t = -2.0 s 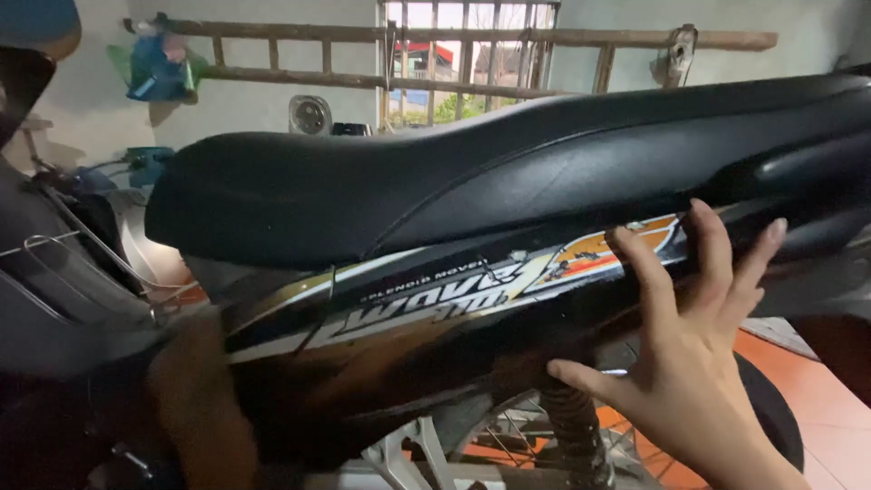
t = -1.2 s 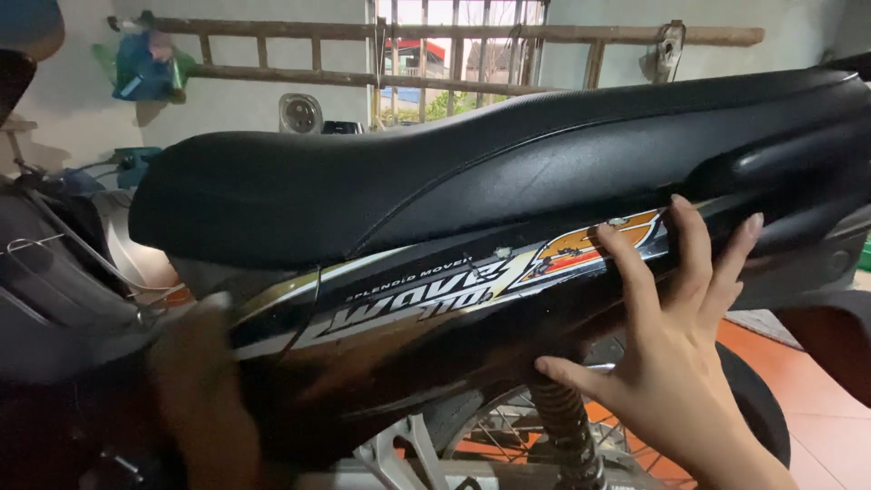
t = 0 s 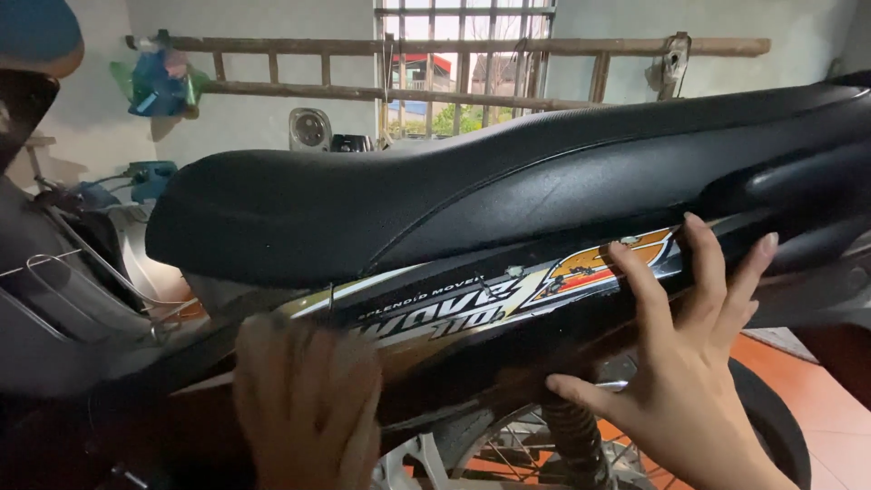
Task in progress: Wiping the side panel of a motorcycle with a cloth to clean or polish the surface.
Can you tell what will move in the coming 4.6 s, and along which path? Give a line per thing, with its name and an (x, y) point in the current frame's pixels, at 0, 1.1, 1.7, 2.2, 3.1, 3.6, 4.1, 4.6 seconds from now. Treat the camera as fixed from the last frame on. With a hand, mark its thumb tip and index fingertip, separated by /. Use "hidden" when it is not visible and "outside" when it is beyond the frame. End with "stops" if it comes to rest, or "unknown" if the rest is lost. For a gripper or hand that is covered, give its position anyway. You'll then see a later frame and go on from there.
off-white cleaning cloth: (310, 365) (411, 338) (359, 402) (521, 297) (632, 330) (729, 287) (693, 305) (693, 325)
left hand: (379, 390)/(362, 347) (475, 375)/(474, 329) (420, 384)/(417, 384) (572, 318)/(573, 258) (333, 332)/(307, 281) unknown
right hand: (554, 386)/(607, 256) (556, 384)/(608, 258) (584, 361)/(632, 256) unknown

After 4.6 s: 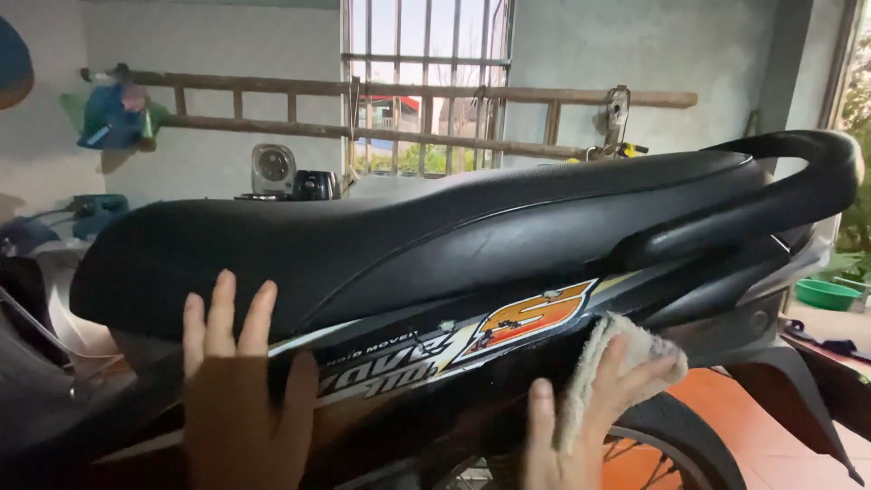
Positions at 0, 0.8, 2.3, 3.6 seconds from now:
off-white cleaning cloth: (619, 365) (710, 330) (573, 365) (622, 360)
right hand: (562, 375)/(627, 319) (642, 342)/(682, 319) (522, 420)/(555, 339) (562, 378)/(630, 330)

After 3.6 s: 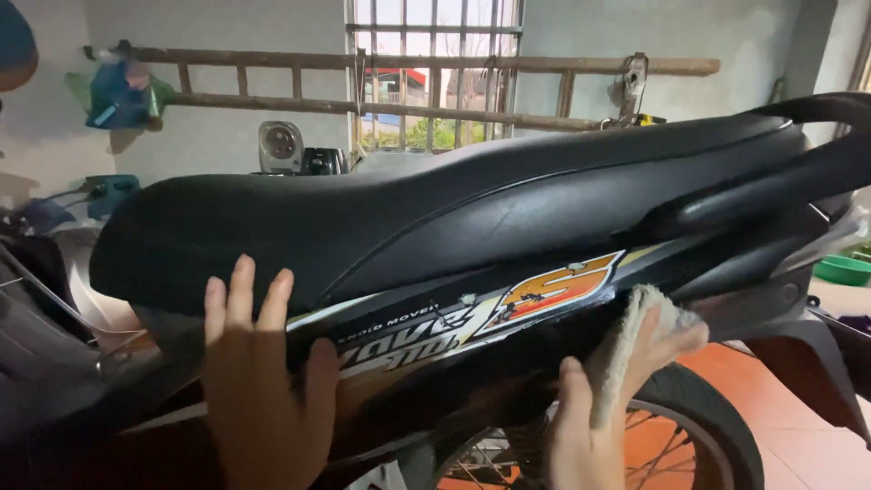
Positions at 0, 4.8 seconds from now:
off-white cleaning cloth: (646, 338) (324, 321)
right hand: (584, 356)/(655, 308) (265, 384)/(313, 287)

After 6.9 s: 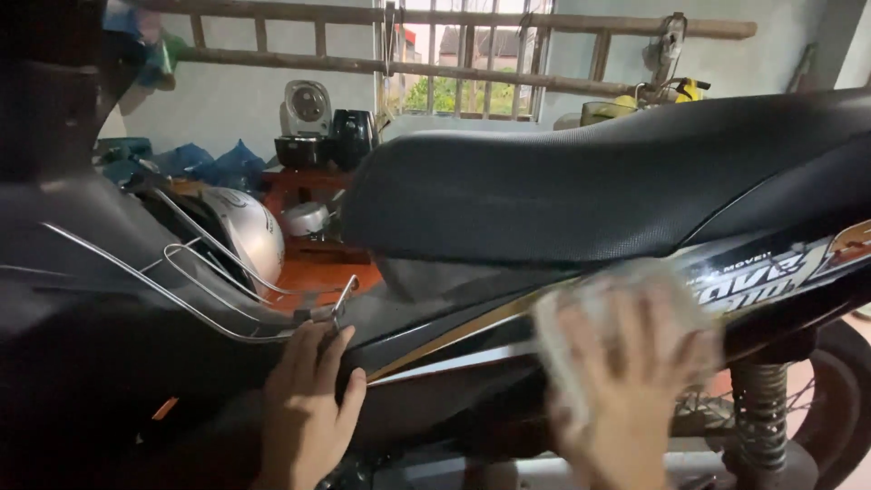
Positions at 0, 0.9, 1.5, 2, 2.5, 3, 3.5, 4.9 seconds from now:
off-white cleaning cloth: (623, 333) (616, 352) (731, 330) (747, 325) (815, 286) (736, 295) (739, 295) (778, 294)
right hand: (564, 386)/(572, 303) (565, 398)/(584, 317) (669, 330)/(729, 285) (673, 359)/(720, 304) (736, 332)/(865, 289) (660, 342)/(669, 265) (656, 341)/(685, 273) (690, 342)/(723, 263)

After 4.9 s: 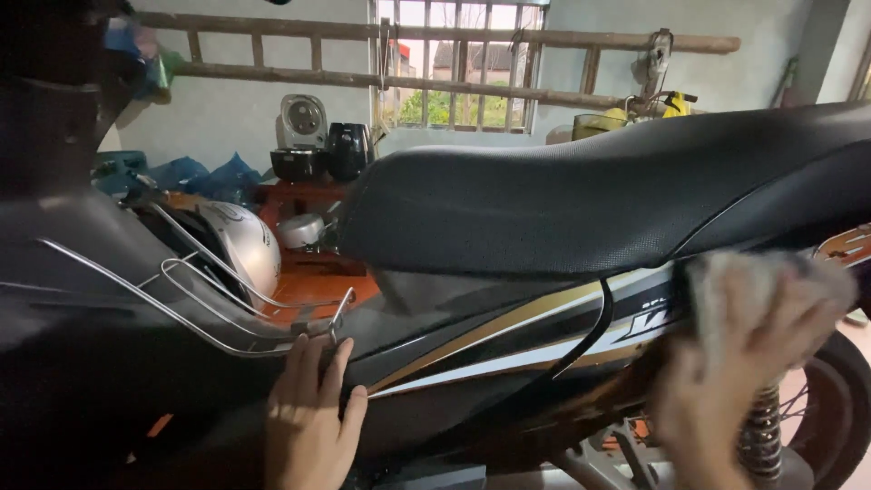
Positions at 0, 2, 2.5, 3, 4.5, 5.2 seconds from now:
off-white cleaning cloth: (765, 302) (715, 342) (807, 300) (808, 285) (722, 347) (808, 314)
left hand: (357, 387)/(348, 343) (386, 480)/(354, 347) (390, 479)/(357, 346) stops
right hand: (680, 350)/(711, 272) (653, 386)/(679, 317) (803, 316)/(847, 299) (757, 323)/(829, 272) (636, 403)/(691, 321) (739, 338)/(833, 296)

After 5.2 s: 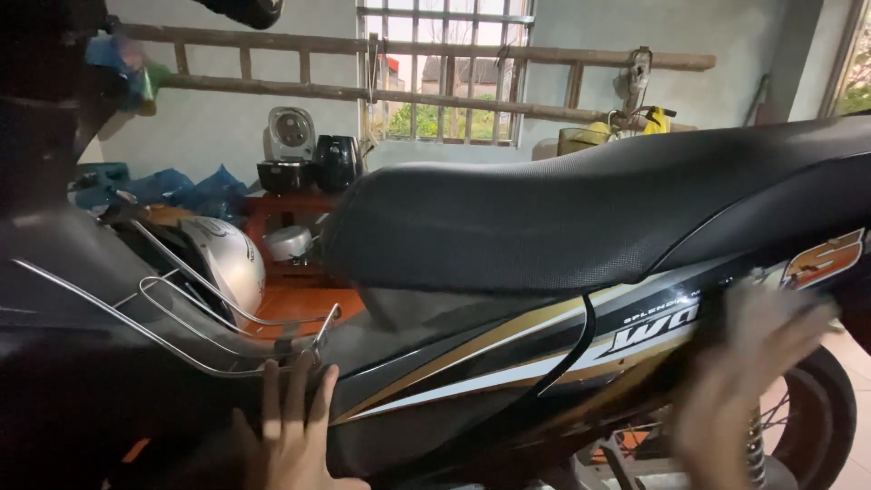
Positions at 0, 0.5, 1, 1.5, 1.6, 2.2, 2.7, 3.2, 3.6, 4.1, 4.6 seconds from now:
off-white cleaning cloth: (769, 324) (756, 309) (771, 297) (772, 291) (731, 309) (644, 349) (640, 361) (643, 381) (707, 359) (606, 367) (551, 380)
left hand: outside/(333, 370) outside/(333, 368) (363, 457)/(331, 367) outside/(333, 370) (380, 489)/(334, 371) outside/(335, 372) (380, 465)/(329, 372) (355, 445)/(330, 375) (390, 481)/(331, 373) (386, 480)/(331, 372) (412, 442)/(384, 365)
right hand: (705, 349)/(792, 306) (699, 348)/(717, 276) (707, 350)/(720, 269) (714, 339)/(718, 264) (667, 342)/(698, 277) (581, 395)/(612, 318) (580, 411)/(612, 330) (574, 431)/(642, 354) (624, 387)/(729, 339) (550, 406)/(569, 337) (530, 421)/(507, 363)

